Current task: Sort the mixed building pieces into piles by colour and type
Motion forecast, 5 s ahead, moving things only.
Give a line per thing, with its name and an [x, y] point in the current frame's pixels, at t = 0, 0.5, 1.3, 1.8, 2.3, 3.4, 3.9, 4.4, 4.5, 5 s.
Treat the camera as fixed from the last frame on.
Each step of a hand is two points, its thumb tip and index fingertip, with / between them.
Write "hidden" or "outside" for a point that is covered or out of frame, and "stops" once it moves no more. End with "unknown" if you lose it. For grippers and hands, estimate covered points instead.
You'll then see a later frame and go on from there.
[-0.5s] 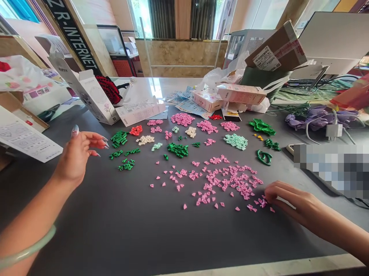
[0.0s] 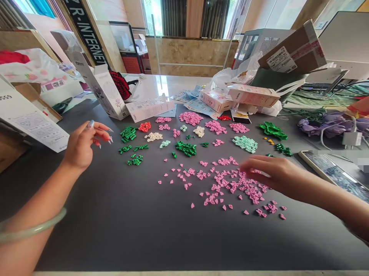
small dark green building piece: [240, 169] [135, 158] hidden hidden hidden hidden hidden hidden hidden hidden
small pink building piece: hidden hidden hidden hidden hidden [184, 169] [196, 167] [193, 168] [193, 168] [246, 174]
left hand: [97, 126]/[107, 132] [110, 135]/[105, 137] [124, 150]/[122, 150] [125, 149]/[123, 152] [126, 150]/[123, 153] [126, 150]/[124, 153] [127, 151]/[124, 153] [127, 151]/[125, 152] [127, 151]/[125, 152] [134, 152]/[132, 152]
right hand: [247, 175]/[241, 178] [149, 159]/[141, 164] [154, 152]/[149, 156] [168, 161]/[166, 170] [181, 164]/[181, 172] [187, 168]/[188, 172] [202, 169]/[198, 173] [201, 169]/[204, 174] [201, 168]/[204, 173] [252, 179]/[251, 182]

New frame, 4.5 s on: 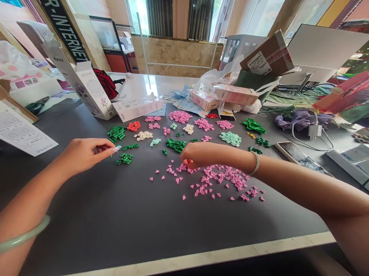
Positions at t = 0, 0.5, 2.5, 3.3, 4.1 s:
small pink building piece: [183, 163] [231, 165] [233, 175] [235, 177] hidden
left hand: [116, 149]/[113, 152] [123, 150]/[121, 151] [134, 160]/[131, 156] [138, 164]/[137, 161] [149, 170]/[151, 161]
right hand: [191, 163]/[193, 167] [236, 169]/[236, 172] [238, 174]/[238, 183] [242, 175]/[244, 184] [264, 167]/[266, 174]

